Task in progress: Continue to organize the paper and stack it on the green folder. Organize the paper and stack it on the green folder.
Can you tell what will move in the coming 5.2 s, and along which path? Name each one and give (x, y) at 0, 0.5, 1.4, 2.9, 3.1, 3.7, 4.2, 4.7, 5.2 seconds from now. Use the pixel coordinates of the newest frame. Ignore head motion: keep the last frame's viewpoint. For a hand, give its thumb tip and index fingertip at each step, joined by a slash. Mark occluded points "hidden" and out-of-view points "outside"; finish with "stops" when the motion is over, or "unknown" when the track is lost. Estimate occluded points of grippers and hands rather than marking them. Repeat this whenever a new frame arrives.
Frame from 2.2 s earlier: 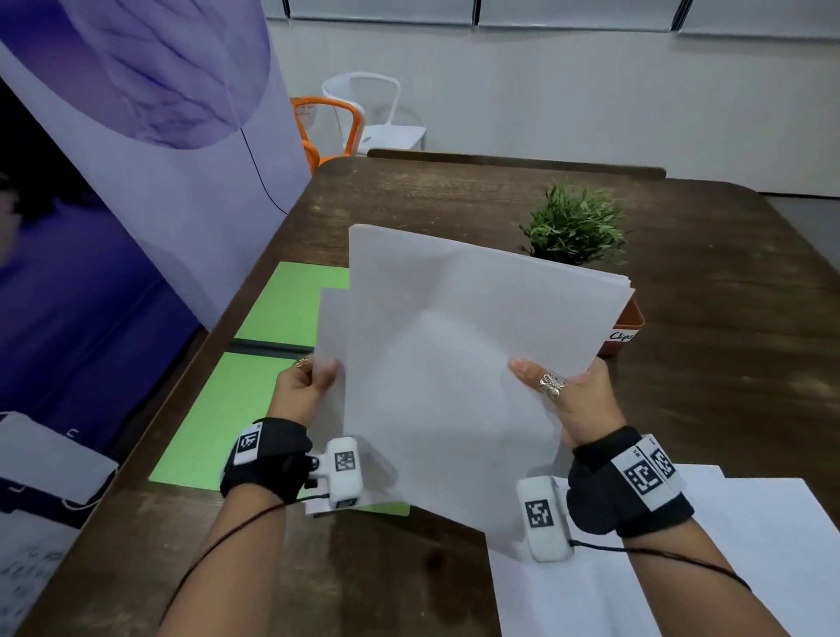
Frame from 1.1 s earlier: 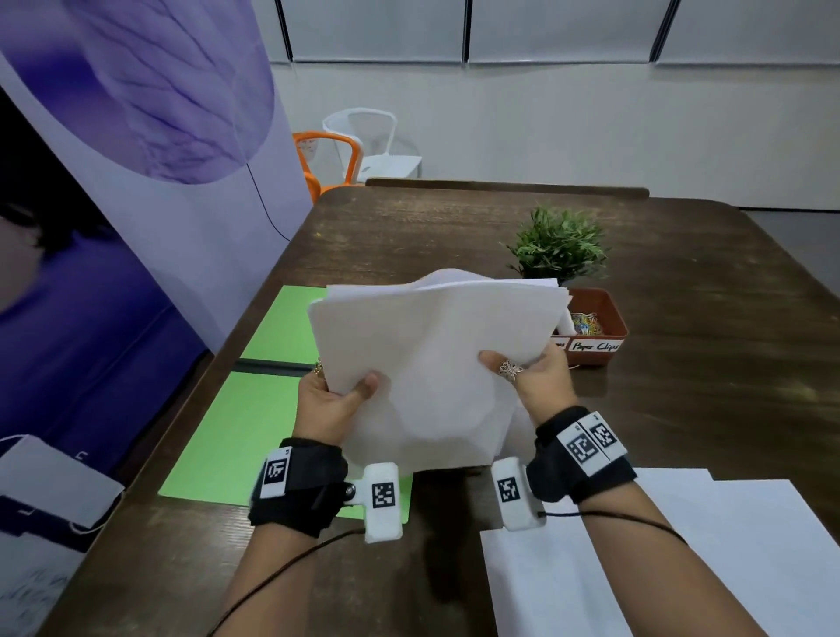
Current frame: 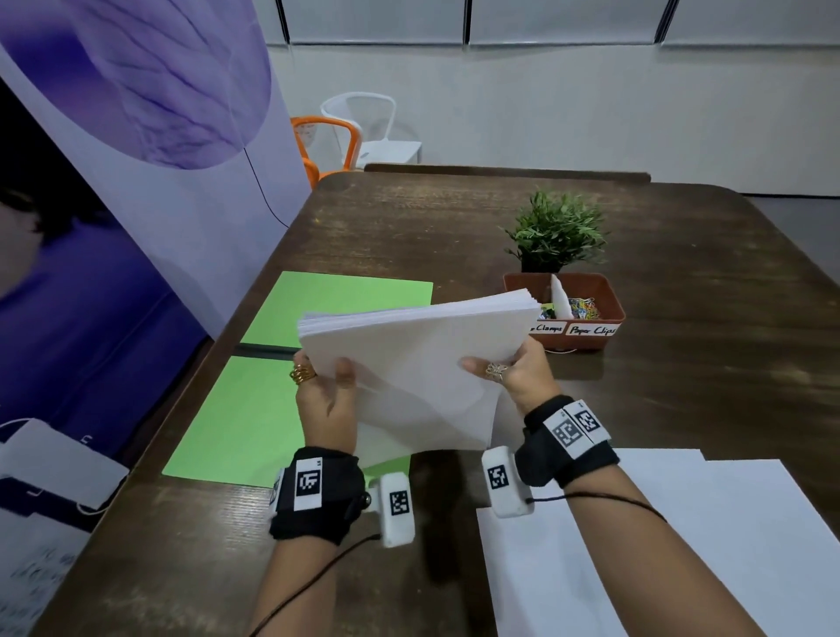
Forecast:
thick white paper stack: (420, 372) (424, 351) (417, 367) (358, 498) stops
bunch of loose white sheets: (617, 545) (617, 545) (617, 545) outside outside outside outside outside outside
left hand: (338, 355)/(330, 349) (354, 330)/(320, 324) (352, 360)/(321, 325) (585, 575)/(530, 494) (574, 564)/(510, 490) (577, 569)/(510, 533) (588, 578)/(537, 549) (598, 589)/(576, 565) (608, 578)/(592, 554)
right hand: (465, 366)/(475, 331) (476, 335)/(496, 305) (471, 351)/(496, 325) (685, 568)/(746, 558) (696, 571)/(753, 560) (718, 573)/(773, 577) (706, 564)/(765, 573) (720, 608)/(734, 593) (790, 627)/(762, 579)

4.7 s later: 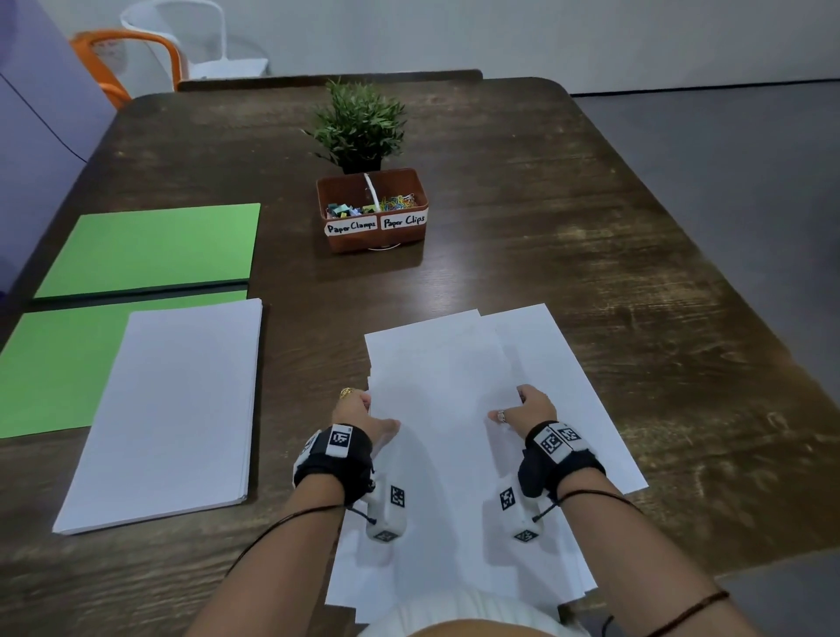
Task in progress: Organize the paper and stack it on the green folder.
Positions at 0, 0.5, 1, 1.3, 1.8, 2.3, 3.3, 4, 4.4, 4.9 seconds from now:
bunch of loose white sheets: (449, 462) (448, 443) (454, 308) (457, 294) (461, 272) (456, 240) (442, 292) (426, 264) (220, 324) (183, 404)
left hand: (396, 424)/(376, 410) (395, 411)/(383, 397) (381, 317)/(370, 297) (397, 286)/(380, 271) (396, 241)/(381, 217) (384, 209)/(374, 213) (382, 276)/(356, 257) (360, 309)/(346, 296) (125, 352)/(121, 321) (95, 428)/(91, 400)
right hand: (492, 413)/(507, 401) (497, 399)/(503, 379) (515, 311)/(521, 292) (488, 300)/(507, 269) (498, 261)/(516, 229) (505, 243)/(521, 212) (491, 273)/(503, 249) (493, 328)/(486, 299) (285, 341)/(288, 330) (240, 402)/(237, 391)

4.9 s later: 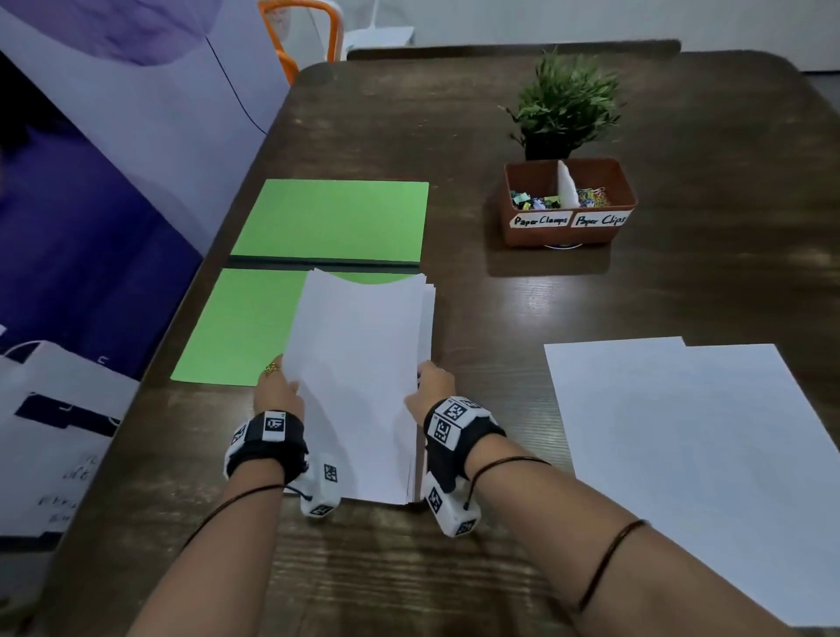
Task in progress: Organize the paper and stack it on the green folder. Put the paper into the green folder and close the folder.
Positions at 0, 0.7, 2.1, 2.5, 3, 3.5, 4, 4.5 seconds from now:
thick white paper stack: hidden hidden hidden hidden hidden (367, 387) (361, 385) (379, 360)
few white paper sheets: (696, 453) (698, 465) (724, 421) (791, 300) (423, 375) (366, 386) hidden hidden
left hand: (284, 392)/(280, 363) (529, 395)/(512, 350) (618, 401)/(545, 370) (620, 300)/(596, 304) (358, 332)/(331, 324) (326, 353)/(284, 349) (318, 321)/(294, 353) (333, 313)/(306, 342)
right hand: (417, 395)/(415, 383) (685, 404)/(691, 392) (770, 419)/(755, 402) (785, 342)/(795, 308) (471, 366)/(478, 342) (411, 376)/(434, 348) (413, 356)/(420, 354) (434, 337)/(468, 324)

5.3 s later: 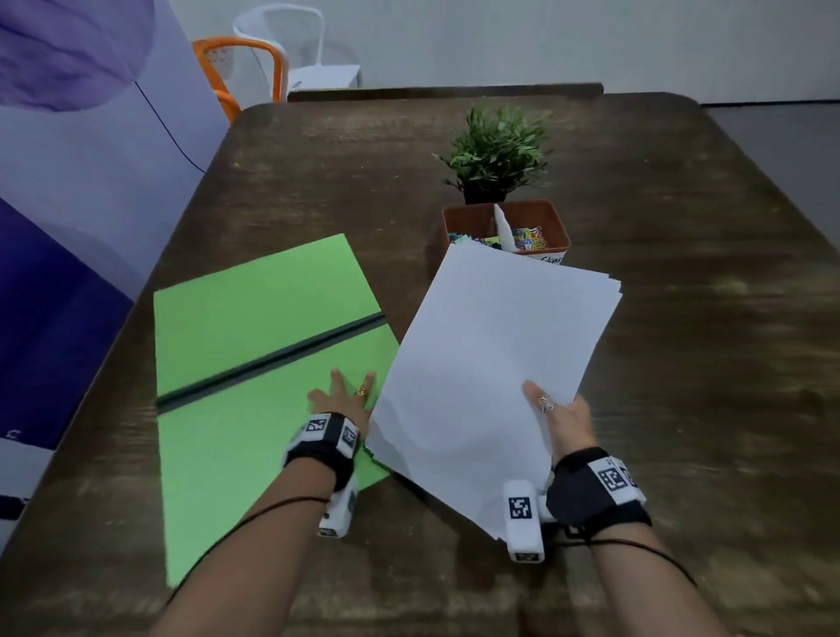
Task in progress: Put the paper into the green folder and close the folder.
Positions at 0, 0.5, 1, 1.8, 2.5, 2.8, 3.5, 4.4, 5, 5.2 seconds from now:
thick white paper stack: (488, 374) (584, 368) (731, 355) (668, 357) (760, 387) (754, 411) (798, 415) (748, 422) (688, 394) (668, 404)
green folder: (269, 364) (351, 440) (475, 502) (544, 564) stops
left hand: (368, 414)/(373, 377) (471, 478)/(436, 425) (510, 468)/(506, 440) (576, 376)/(571, 367) (637, 330)/(619, 313) (630, 348)/(602, 330) (586, 297)/(617, 294) (617, 372)/(571, 330) (585, 385)/(561, 363) (581, 383)/(550, 378)
right hand: (528, 380)/(546, 382) (618, 382)/(622, 375) (738, 373)/(749, 346) (687, 376)/(680, 354) (733, 355)/(756, 339) (722, 393)/(741, 341) outside/(834, 315) (758, 386)/outside (717, 407)/(707, 354) (680, 394)/(698, 366)

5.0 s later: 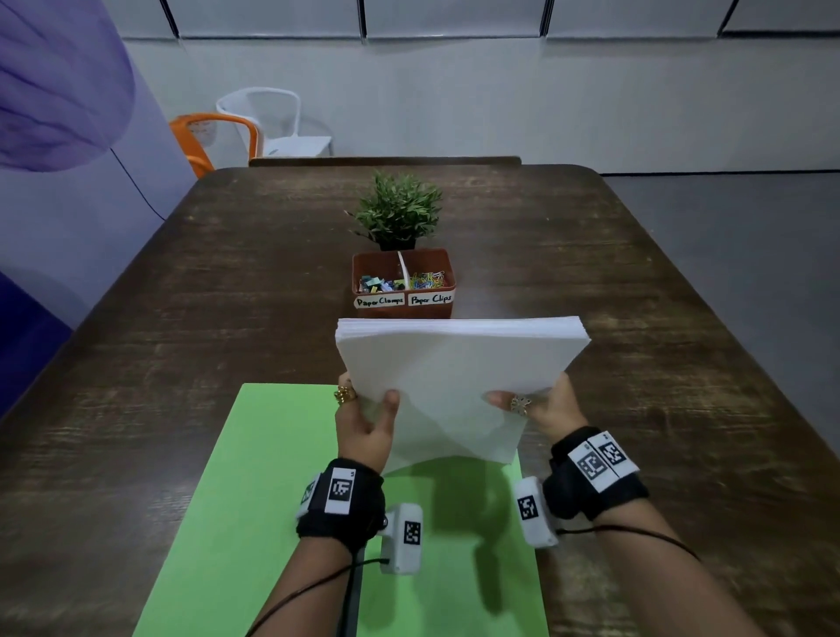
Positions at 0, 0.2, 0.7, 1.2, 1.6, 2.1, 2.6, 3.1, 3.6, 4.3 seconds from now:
thick white paper stack: (455, 387) (455, 399) (463, 382) (451, 512) (449, 516) (445, 520) (442, 518) stops
green folder: (374, 525) (374, 525) (374, 525) (374, 525) (374, 525) (374, 525) (374, 525) (374, 525) (374, 525) (336, 546)
left hand: (394, 386)/(379, 369) (392, 384)/(381, 384) (395, 350)/(374, 339) (378, 507)/(384, 468) (369, 486)/(365, 457) (382, 487)/(362, 448) (376, 488)/(354, 454) (300, 492)/(256, 470) (274, 511)/(204, 479) (213, 442)/(203, 442)
right hand: (489, 401)/(503, 363) (488, 398)/(500, 374) (492, 372)/(504, 349) (474, 465)/(490, 452) (494, 454)/(509, 442) (497, 469)/(514, 454) (494, 468)/(510, 451) (405, 512)/(436, 441) (382, 577)/(403, 472) (384, 581)/(403, 474)

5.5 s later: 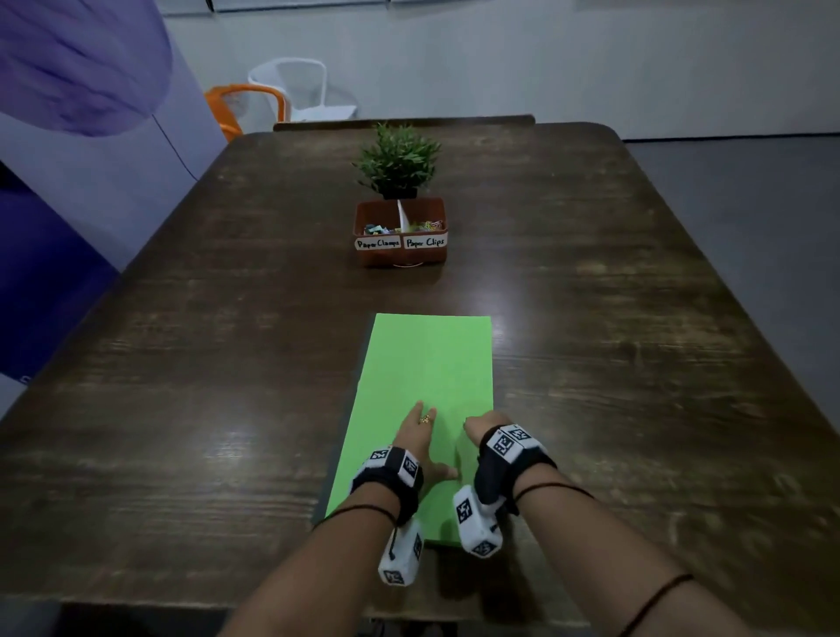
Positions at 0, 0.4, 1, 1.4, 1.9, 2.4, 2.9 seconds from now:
green folder: (420, 414) (422, 413) (508, 311) (518, 283) (508, 282) stops
right hand: (472, 425)/(480, 428) (476, 410)/(499, 405) (558, 305)/(572, 306) (565, 279)/(576, 281) (501, 283)/(542, 264) (493, 280)/(535, 264) (510, 283)/(539, 272)

